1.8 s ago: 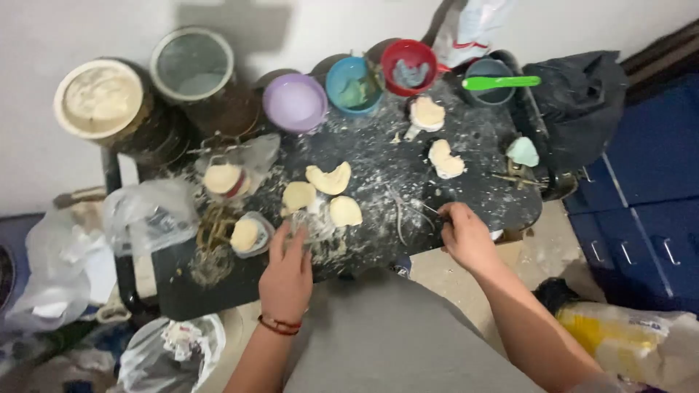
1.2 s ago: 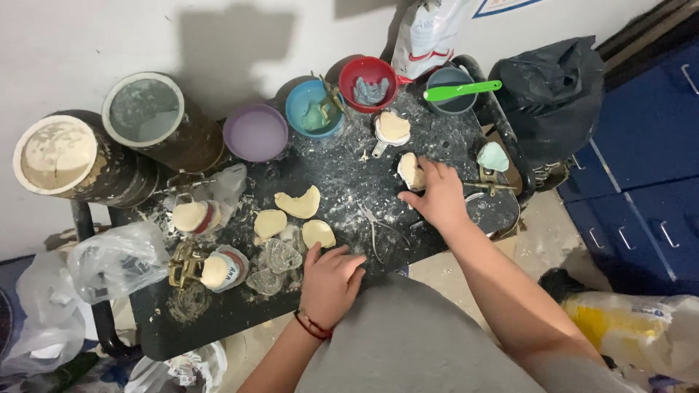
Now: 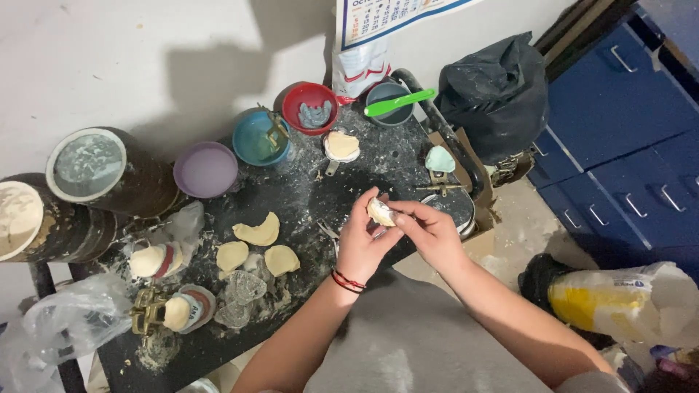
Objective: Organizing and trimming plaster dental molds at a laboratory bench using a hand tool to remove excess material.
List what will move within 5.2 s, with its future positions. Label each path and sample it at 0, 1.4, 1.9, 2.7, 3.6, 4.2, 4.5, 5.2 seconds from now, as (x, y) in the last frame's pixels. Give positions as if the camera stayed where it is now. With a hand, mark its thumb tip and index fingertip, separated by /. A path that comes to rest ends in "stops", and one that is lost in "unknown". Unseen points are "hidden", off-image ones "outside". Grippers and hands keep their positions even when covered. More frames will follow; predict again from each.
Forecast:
lower-arch plaster dental cast: (379, 213) (363, 230) (343, 224) (352, 218) (337, 215) stops
perforated metal impression tray: (384, 207) (396, 198) (397, 192) (496, 211) (357, 247) (487, 242) (561, 226) (564, 197)
pink dental impression material: hidden (365, 226) (346, 221) (355, 216) (339, 213) stops
thin metal carving knife: (399, 217) (399, 217) (399, 217) (399, 217) (386, 236) hidden hidden hidden
left hand: (403, 231)/(377, 192) (356, 229)/(356, 196) (353, 231)/(337, 199) (359, 228)/(347, 198) (342, 242)/(348, 241) (480, 219)/(480, 223) (569, 201)/(563, 208) (556, 180)/(552, 184)
right hand: (397, 218)/(390, 205) (395, 176)/(398, 175) (402, 180)/(394, 175) (511, 194)/(497, 191) (401, 229)/(390, 215) (500, 241)/(501, 214) (573, 225)/(582, 203) (571, 178)/(572, 176)

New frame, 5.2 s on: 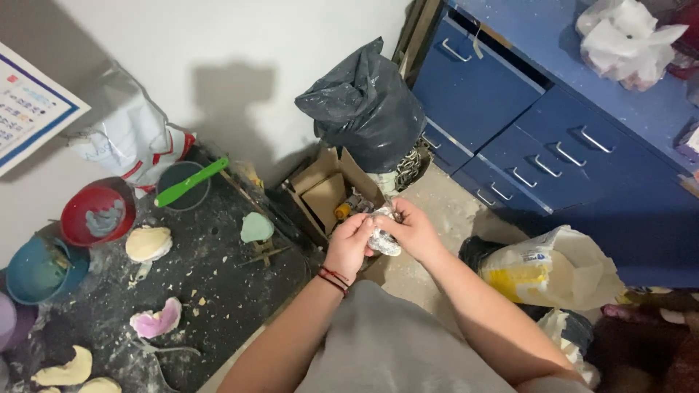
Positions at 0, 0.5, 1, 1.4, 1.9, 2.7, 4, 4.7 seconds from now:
perforated metal impression tray: (383, 234) (356, 214) (360, 223) (356, 222) (356, 224) (356, 222) (344, 237) outside
thin metal carving knife: hidden (384, 189) (380, 213) (375, 217) (372, 205) (375, 214) (388, 200) (221, 319)
left hand: (371, 219)/(376, 220) (339, 203)/(346, 204) (351, 208)/(356, 215) (343, 208)/(349, 214) (344, 221)/(350, 217) (341, 222)/(345, 216) (339, 239)/(334, 236) outside
right hand: (375, 219)/(380, 213) (388, 202)/(391, 202) (386, 221)/(391, 218) (383, 224)/(388, 226) (385, 214)/(393, 213) (382, 224)/(389, 222) (402, 206)/(405, 204) (255, 303)/(241, 300)

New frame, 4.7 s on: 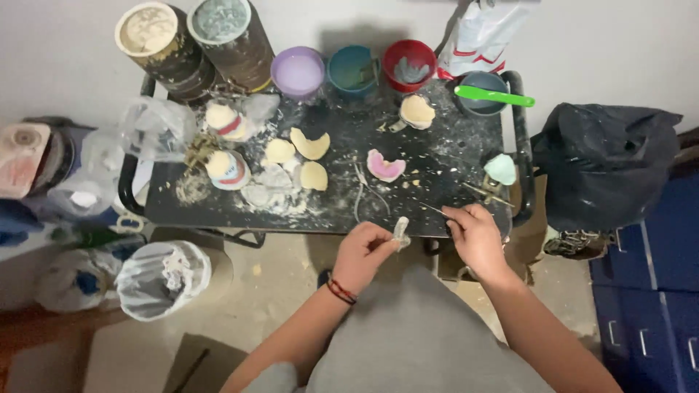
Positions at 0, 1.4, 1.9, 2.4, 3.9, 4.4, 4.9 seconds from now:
lower-arch plaster dental cast: (386, 169) (351, 174) (375, 172) (376, 184) (368, 181) (371, 180) (384, 186)
perforated metal impression tray: (401, 233) (286, 206) stops
pink dental impression material: (386, 167) (359, 177) (384, 178) (389, 177) (389, 181) (392, 182) (398, 191)
thin metal carving knife: (436, 210) (433, 186) (433, 186) (433, 186) (433, 186) hidden hidden
left hand: (398, 242)/(391, 241) (360, 192)/(348, 152) (382, 196)/(376, 148) (386, 200)/(384, 157) (379, 200)/(368, 162) (371, 182)/(373, 159) (386, 179)/(392, 177)
right hand: (450, 222)/(443, 211) (349, 186)/(354, 165) (365, 183)/(376, 163) (375, 180)/(385, 171) (396, 189)/(398, 205) (389, 202)/(406, 181) (396, 197)/(403, 182)

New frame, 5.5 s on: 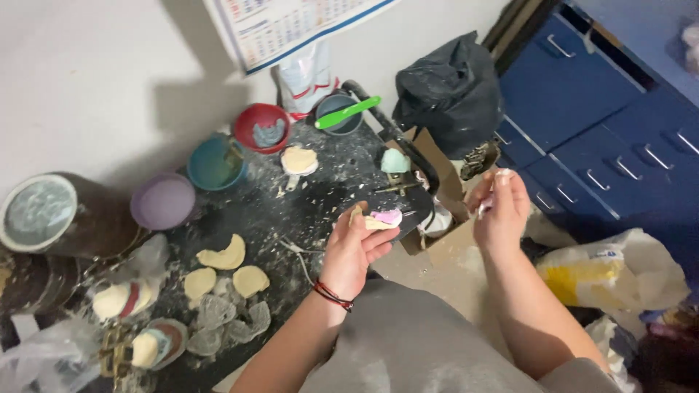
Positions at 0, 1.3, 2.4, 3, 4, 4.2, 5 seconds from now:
lower-arch plaster dental cast: (374, 219) (369, 228) (361, 242) (346, 233) (356, 243) (362, 244) (366, 236)
pink dental impression material: (386, 217) (383, 228) (373, 243) (360, 231) (359, 238) (362, 232) hidden
left hand: (354, 212)/(366, 205) (368, 227)/(369, 207) (354, 240)/(356, 220) (343, 230)/(347, 216) (355, 240)/(353, 223) (358, 245)/(357, 219) (371, 259)/(348, 205)
right hand: (501, 173)/(489, 176) (390, 243)/(380, 217) (377, 234)/(366, 236) (358, 245)/(350, 226) (360, 232)/(357, 233) (359, 223)/(357, 231) (445, 184)/(442, 174)

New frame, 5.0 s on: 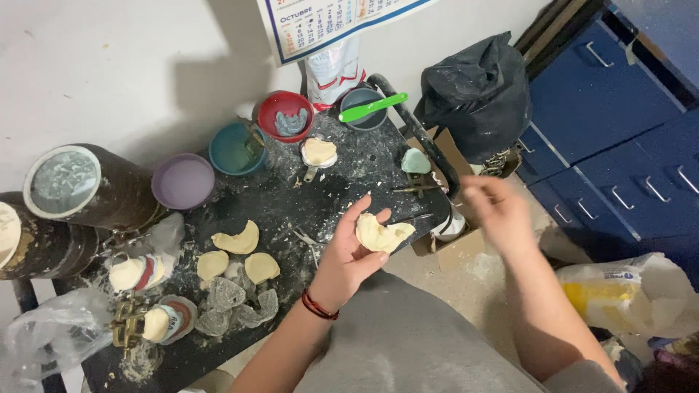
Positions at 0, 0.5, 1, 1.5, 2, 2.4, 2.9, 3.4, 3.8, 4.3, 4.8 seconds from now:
lower-arch plaster dental cast: (381, 235) (366, 238) (242, 261) (263, 283) (370, 288) (478, 255) (536, 205) (553, 160) (479, 206) (319, 314) (244, 343)
metal plaster nippers: (310, 243) (310, 243) (310, 243) (316, 250) (404, 284) (497, 258) (546, 219) (594, 172) (492, 208) (333, 235) (334, 233)
left hand: (384, 259)/(366, 202) (382, 259)/(362, 208) (267, 273)/(221, 245) (281, 302)/(241, 258) (382, 320)/(376, 243) (489, 285)/(492, 221) (551, 230)/(538, 177) (564, 176)/(551, 135) (497, 225)/(471, 186) (340, 325)/(299, 303) (260, 356)/(229, 330)
right hand: (466, 189)/(464, 179) (378, 238)/(372, 236) (321, 284)/(324, 244) (331, 272)/(335, 251) (435, 293)/(417, 278) (521, 281)/(507, 257) (562, 247)/(547, 228) (611, 202)/(605, 177) (508, 232)/(496, 217) (344, 253)/(340, 232) (286, 269)/(276, 246)

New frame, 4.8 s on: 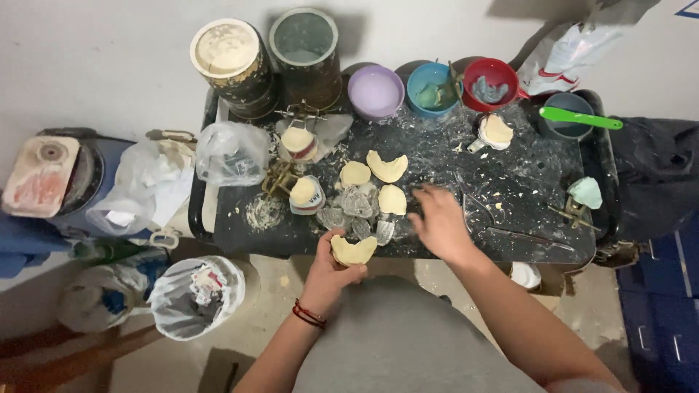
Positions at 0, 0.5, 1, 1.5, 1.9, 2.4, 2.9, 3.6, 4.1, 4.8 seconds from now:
lower-arch plaster dental cast: (353, 251) (355, 221) (373, 187) (381, 183) (378, 170) outside outside outside outside outside
horseshoe-shaped plaster dental cast: (387, 168) (387, 168) (390, 162) (433, 164) (428, 176) (285, 345) outside outside outside outside
rounded plaster dental cast: (392, 200) (396, 180) (411, 156) (460, 155) (459, 163) (274, 320) outside outside outside outside
small rounded plaster dental cast: (354, 175) (354, 175) (365, 172) (366, 166) (354, 165) outside outside outside outside outside
left hand: (365, 269)/(342, 233) (348, 216)/(350, 212) (370, 172)/(362, 169) (370, 166)/(363, 169) (359, 159)/(355, 157) outside/(249, 388) outside outside outside outside
right hand: (409, 215)/(413, 191) (390, 183)/(408, 176) (403, 159)/(419, 158) (449, 157)/(465, 151) (454, 164)/(465, 154) (269, 324)/(263, 302) outside outside outside outside

